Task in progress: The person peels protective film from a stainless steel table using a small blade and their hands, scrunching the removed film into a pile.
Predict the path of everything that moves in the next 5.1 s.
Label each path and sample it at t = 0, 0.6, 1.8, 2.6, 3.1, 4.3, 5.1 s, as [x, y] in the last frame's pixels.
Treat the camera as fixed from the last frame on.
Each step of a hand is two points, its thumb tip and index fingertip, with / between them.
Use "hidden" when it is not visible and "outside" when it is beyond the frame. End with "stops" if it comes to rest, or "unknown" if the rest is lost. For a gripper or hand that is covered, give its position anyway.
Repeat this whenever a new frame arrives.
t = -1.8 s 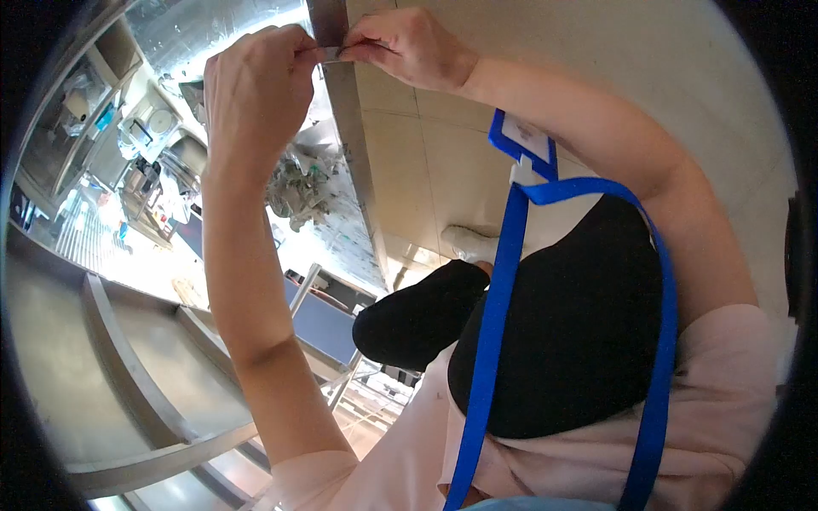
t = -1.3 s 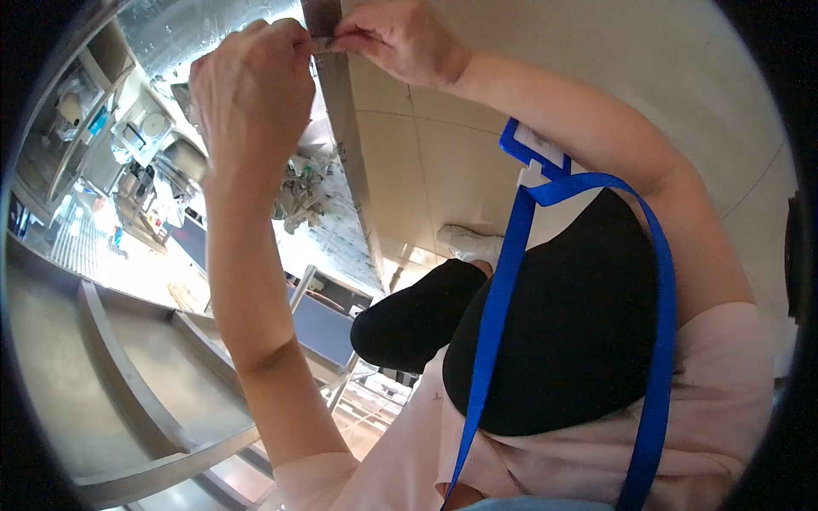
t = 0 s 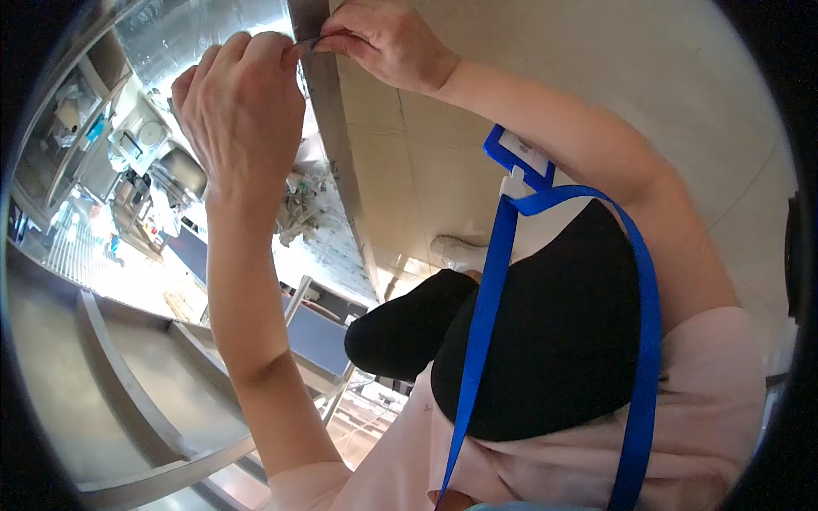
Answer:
small metal blade: [308, 45] [316, 85] [284, 92] hidden hidden [288, 93] hidden
left hand: [290, 48]/[284, 54] [270, 102]/[269, 90] [273, 96]/[267, 95] [260, 63]/[262, 65] [267, 76]/[261, 75] [274, 94]/[267, 99] [260, 130]/[249, 124]
right hand: [325, 54]/[329, 40] [332, 89]/[335, 77] [296, 92]/[295, 90] [276, 50]/[283, 47] [297, 77]/[297, 73] [304, 92]/[306, 88] [305, 27]/[307, 23]

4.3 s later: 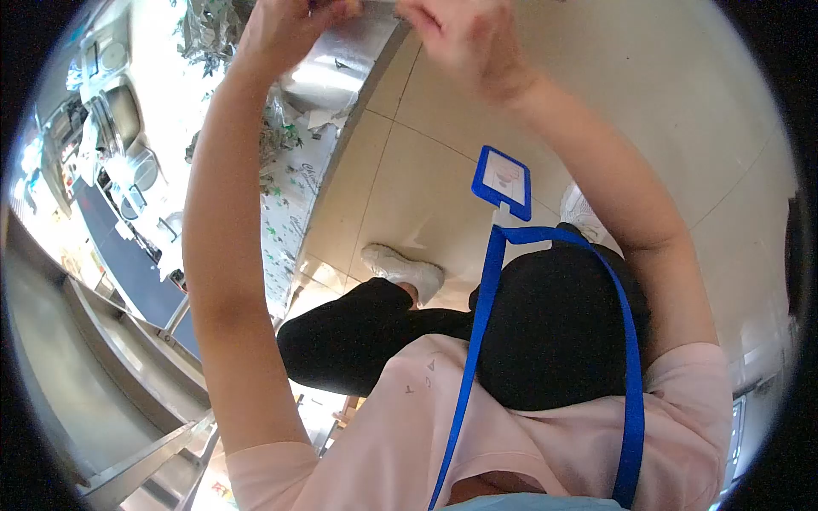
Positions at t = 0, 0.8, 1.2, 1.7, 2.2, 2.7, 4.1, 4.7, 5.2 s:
small metal blade: [380, 5] hidden hidden outside outside hidden [418, 5] outside [426, 3]
left hand: [352, 2]/[337, 5] [325, 22]/[322, 8] outside outside outside outside [412, 0]/outside outside [420, 2]/outside
right hand: [411, 10]/[418, 7] outside outside outside outside outside [414, 19]/[424, 13] outside [431, 13]/[437, 5]

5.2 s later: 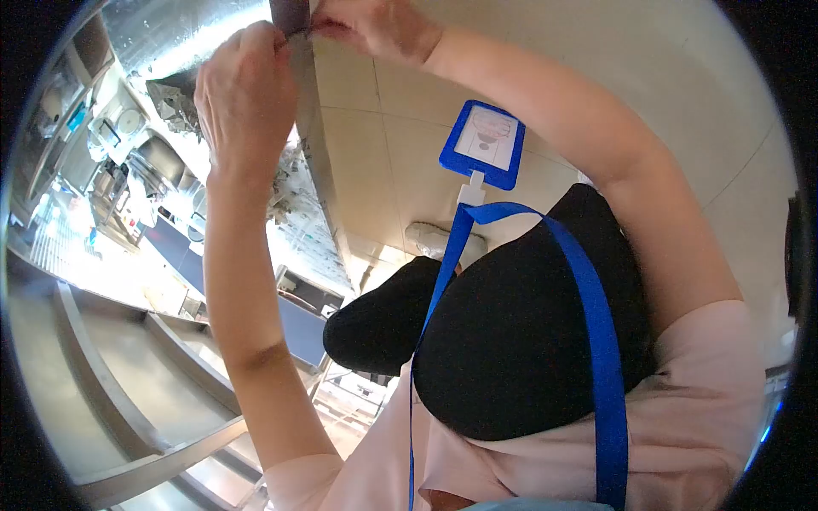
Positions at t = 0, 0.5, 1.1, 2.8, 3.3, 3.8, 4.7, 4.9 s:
small metal blade: [298, 34] [298, 40] [307, 89] hidden hidden [236, 174] [268, 216] [268, 215]
left hand: [280, 48]/[273, 48] [281, 53]/[272, 58] [292, 102]/[288, 103] unknown
right hand: [318, 32]/[319, 23] [310, 49]/[313, 35] [321, 90]/[323, 80] unknown

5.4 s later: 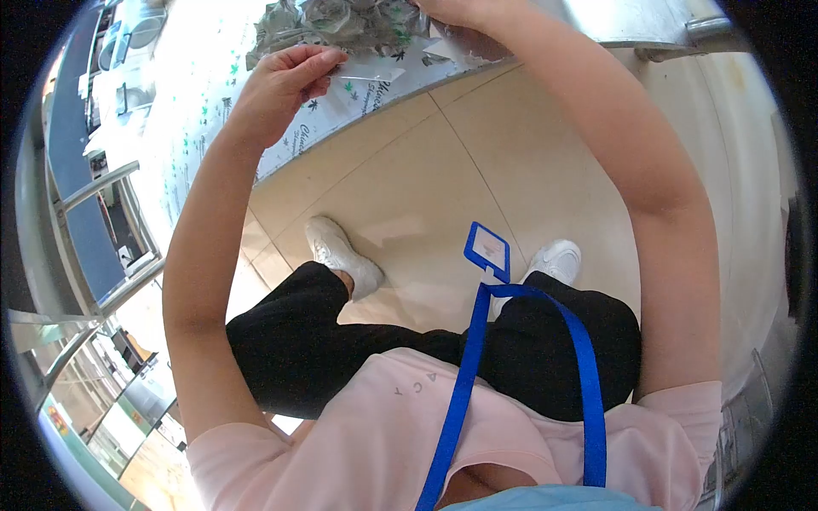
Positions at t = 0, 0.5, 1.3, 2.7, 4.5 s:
small metal blade: [368, 73] [420, 68] [497, 69] [477, 84] hidden

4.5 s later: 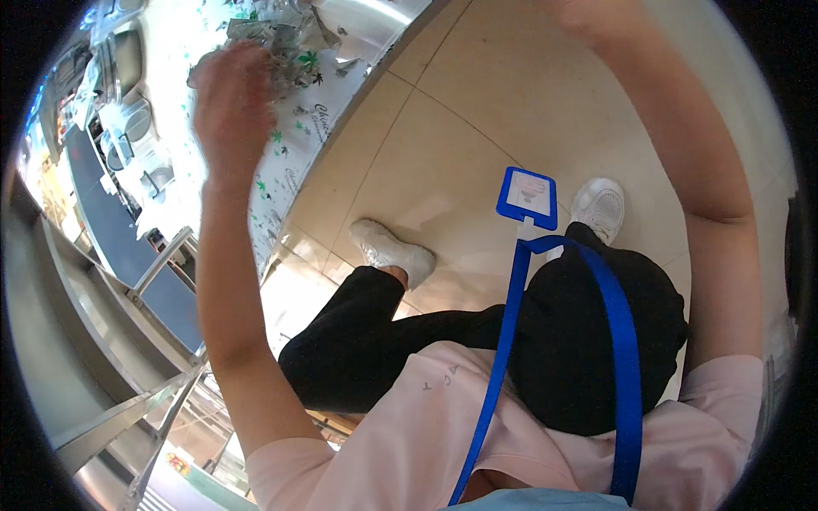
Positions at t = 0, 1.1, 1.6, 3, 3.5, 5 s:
left hand: [268, 68]/[260, 51] [337, 65]/[320, 47] [339, 72]/[324, 46] [277, 112]/[265, 97] [334, 91]/[291, 75] [194, 82]/[190, 72]
right hand: outside [365, 55]/[363, 47] [353, 45]/[342, 37] [296, 106]/[303, 91] [300, 63]/[320, 64] [320, 50]/[326, 40]

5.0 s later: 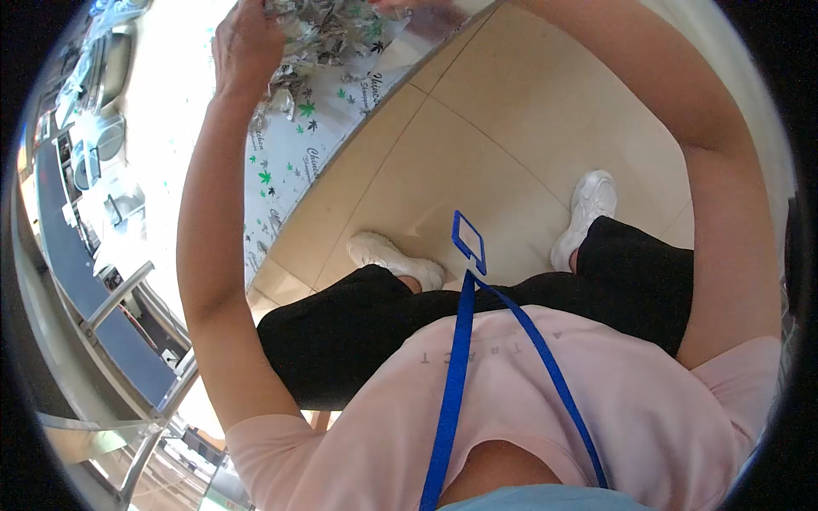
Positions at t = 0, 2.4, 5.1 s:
crumpled wad of protective film: [311, 38] [281, 56] [281, 56]
left hand: [257, 15]/[259, 2] [373, 34]/[366, 16] unknown
right hand: [396, 17]/[397, 13] [394, 16]/outside unknown

